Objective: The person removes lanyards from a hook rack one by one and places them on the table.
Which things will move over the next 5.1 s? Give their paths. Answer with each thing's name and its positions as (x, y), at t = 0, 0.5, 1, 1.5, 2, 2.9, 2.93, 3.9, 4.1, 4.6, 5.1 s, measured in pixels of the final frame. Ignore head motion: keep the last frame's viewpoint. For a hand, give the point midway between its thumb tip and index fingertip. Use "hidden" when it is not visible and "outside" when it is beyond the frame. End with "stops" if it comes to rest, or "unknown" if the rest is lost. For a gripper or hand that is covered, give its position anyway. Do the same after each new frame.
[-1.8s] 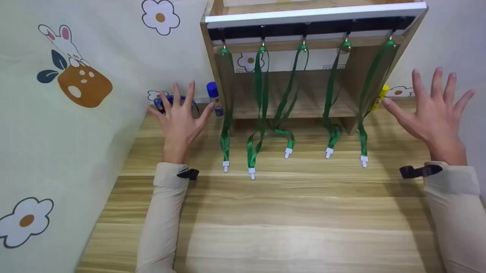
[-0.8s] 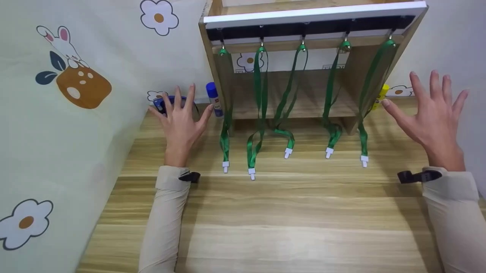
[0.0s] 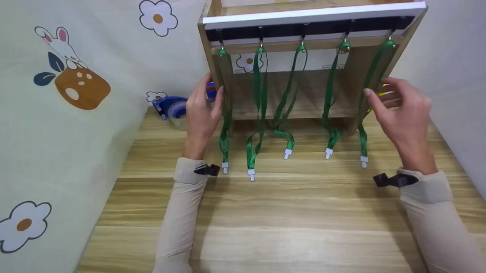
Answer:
green lanyard with white clip: (365, 100) (366, 101) (378, 110) (394, 115) (398, 108) (395, 118) (394, 119) (377, 131) (374, 131) (375, 130) (382, 131)
right hand: (372, 88) (371, 87) (400, 77) (425, 83) (428, 74) (399, 107) (398, 109) (389, 124) (379, 126) (379, 121) (367, 110)

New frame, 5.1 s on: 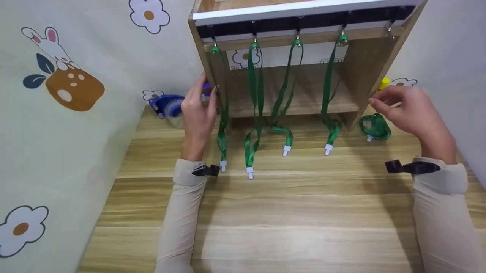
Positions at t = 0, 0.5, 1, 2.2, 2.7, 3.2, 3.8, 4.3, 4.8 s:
green lanyard with white clip: (329, 98) (329, 98) (330, 98) (361, 118) (345, 134) (333, 145) (344, 145) (339, 141) (339, 147)
right hand: (367, 105) (330, 95) (327, 86) (363, 98) (344, 127) (339, 134) (357, 128) (348, 128) (339, 141)

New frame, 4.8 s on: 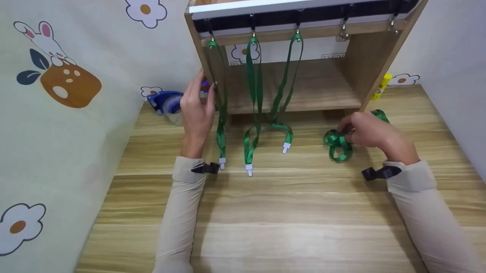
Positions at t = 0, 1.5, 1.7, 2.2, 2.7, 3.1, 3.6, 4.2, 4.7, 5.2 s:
green lanyard with white clip: (339, 144) (329, 147) stops
green lanyard with white clip: (284, 93) (284, 93) (284, 93) (281, 94) (299, 102) (290, 136) (296, 134) (292, 135) (294, 139) (291, 143)
right hand: (339, 138) (302, 106) (289, 98) (277, 91) (294, 84) (293, 117) (306, 120) (299, 118) (300, 122) (297, 131)

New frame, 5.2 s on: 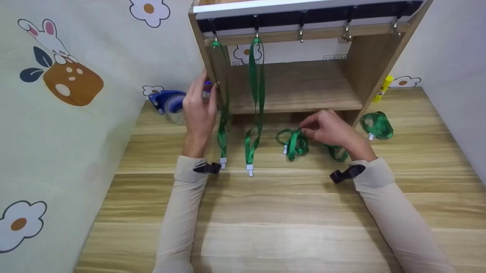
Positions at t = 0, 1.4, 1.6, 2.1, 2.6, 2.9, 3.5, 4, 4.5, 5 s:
green lanyard with white clip: (258, 105) (258, 105) (258, 105) (258, 105) (258, 105) (258, 105) (258, 104) (255, 103) (255, 112) (257, 141)
left hand: (208, 78) (208, 79) (207, 78) (208, 79) (208, 78) (217, 81) (257, 92) (254, 87) (246, 84) (253, 122)
right hand: (299, 132) (321, 104) (354, 87) (378, 77) (375, 80) stops

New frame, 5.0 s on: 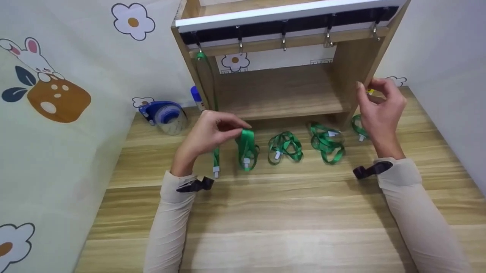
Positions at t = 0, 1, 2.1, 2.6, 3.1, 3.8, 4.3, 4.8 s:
green lanyard with white clip: (213, 102) (213, 102) (213, 102) (213, 102) (213, 102) (213, 102) (212, 115) (210, 114)
left hand: (243, 131) (235, 137) (234, 140) (234, 144) (233, 128) (202, 92) (205, 95) (199, 96)

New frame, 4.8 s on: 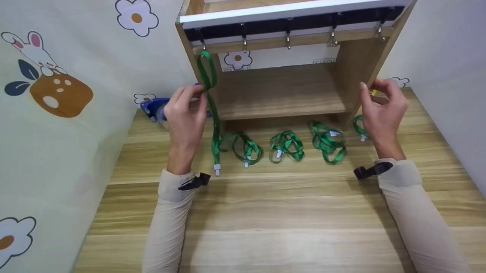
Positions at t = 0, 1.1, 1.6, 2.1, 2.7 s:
green lanyard with white clip: (213, 111) (231, 154) (221, 174) (225, 179) (224, 184)
left hand: (202, 93) (223, 127) (204, 149) (225, 157) (232, 166)

